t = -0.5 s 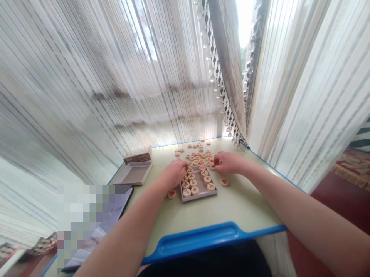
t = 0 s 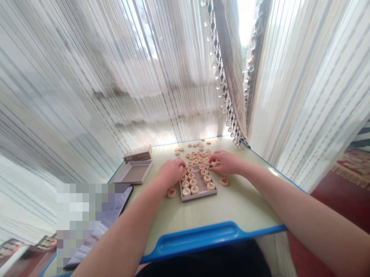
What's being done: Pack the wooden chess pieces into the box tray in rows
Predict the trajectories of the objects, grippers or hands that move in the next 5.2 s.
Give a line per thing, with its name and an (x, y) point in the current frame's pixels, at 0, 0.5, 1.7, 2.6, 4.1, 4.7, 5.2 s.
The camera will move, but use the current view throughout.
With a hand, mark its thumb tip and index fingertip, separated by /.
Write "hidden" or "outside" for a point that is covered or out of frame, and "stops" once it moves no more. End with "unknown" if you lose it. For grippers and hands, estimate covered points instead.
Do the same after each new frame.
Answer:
left hand: (180, 166)/(186, 167) (171, 170)/(179, 163) (176, 172)/(180, 168) (176, 169)/(180, 167) (179, 157)/(179, 164) (178, 155)/(179, 164) (176, 155)/(178, 164)
right hand: (213, 169)/(210, 165) (212, 169)/(210, 167) (213, 169)/(210, 168) (213, 170)/(212, 168) (210, 140)/(215, 140) (207, 144)/(209, 143) (203, 145)/(202, 140)

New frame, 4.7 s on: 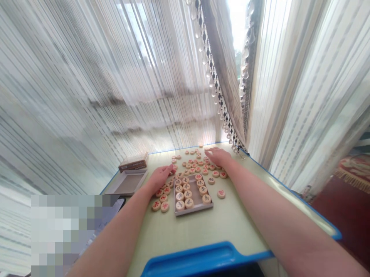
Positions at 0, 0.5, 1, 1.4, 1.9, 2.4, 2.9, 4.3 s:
left hand: (174, 165)/(176, 173) (172, 165)/(175, 174) (172, 165)/(174, 174) (173, 166)/(174, 174) (178, 171)/(180, 174) (176, 175)/(179, 172) (171, 171)/(176, 168) (172, 180)/(178, 173)
right hand: (205, 152)/(208, 151) (201, 153)/(200, 148) (206, 150)/(204, 149) (206, 152)/(204, 153) stops

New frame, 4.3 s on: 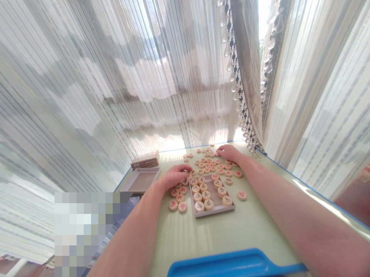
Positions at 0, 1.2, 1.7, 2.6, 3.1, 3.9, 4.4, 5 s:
left hand: (186, 178)/(192, 171) (185, 171)/(191, 170) (189, 172)/(192, 169) (193, 171)/(194, 173) (194, 172)/(193, 175) (195, 173)/(193, 173) (191, 169)/(193, 169) (193, 172)/(191, 174)

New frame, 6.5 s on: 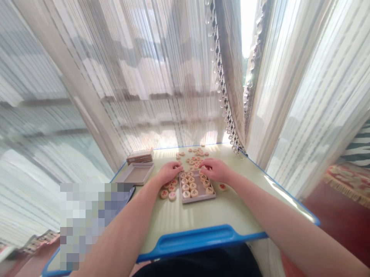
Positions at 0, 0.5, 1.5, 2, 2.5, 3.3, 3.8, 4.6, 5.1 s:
round wooden chess piece: (202, 145) (202, 145) (202, 145) (202, 145) (202, 146) (205, 150) (206, 152) hidden hidden
left hand: (183, 167)/(182, 171) (181, 169)/(182, 169) (172, 163)/(176, 162) (173, 164)/(177, 163) stops
right hand: (203, 171)/(199, 169) (220, 158)/(221, 161) (214, 166)/(213, 160) (211, 159)/(210, 156) (198, 148)/(198, 146) (206, 149)/(204, 150) (206, 152)/(205, 153) (204, 157)/(204, 156) (203, 156)/(202, 154)

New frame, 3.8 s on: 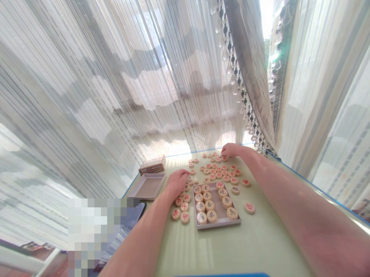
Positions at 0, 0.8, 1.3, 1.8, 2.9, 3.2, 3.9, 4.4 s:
shallow box tray with chess pieces: (216, 205) (216, 205) (216, 205) (216, 205) (216, 205) (216, 204) (221, 213) (221, 213)
left hand: (186, 174)/(190, 174) (186, 174)/(190, 174) (187, 174)/(190, 174) (180, 174)/(185, 171) (195, 180)/(201, 185) (198, 184)/(206, 187) (179, 168)/(185, 168) (181, 172)/(186, 170)

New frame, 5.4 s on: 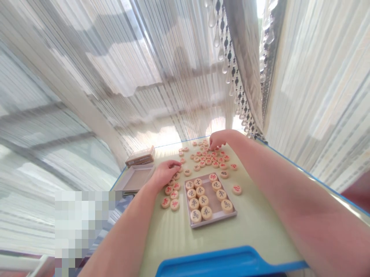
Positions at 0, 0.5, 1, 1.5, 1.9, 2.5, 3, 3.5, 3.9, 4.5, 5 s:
round wooden chess piece, black character: (221, 195) (221, 195) (221, 195) (221, 195) (221, 195) (226, 196) (223, 197) (225, 199) (232, 180) (240, 165) (237, 170)
round wooden chess piece, black character: (217, 185) (217, 185) (217, 187) (235, 183) stops
round wooden chess piece: (212, 147) (208, 164) (215, 182) (227, 169) (228, 186) (230, 192) (229, 192) (230, 193) (264, 245) stops
right hand: (211, 153)/(215, 149) (212, 168)/(208, 172) (216, 196)/(218, 195) (232, 176)/(233, 182) (234, 211)/(217, 193) (230, 214)/(220, 196) (231, 208)/(221, 199) (232, 208)/(223, 205) (232, 188)/(226, 189) (240, 171)/(233, 165) (263, 245)/(257, 226)

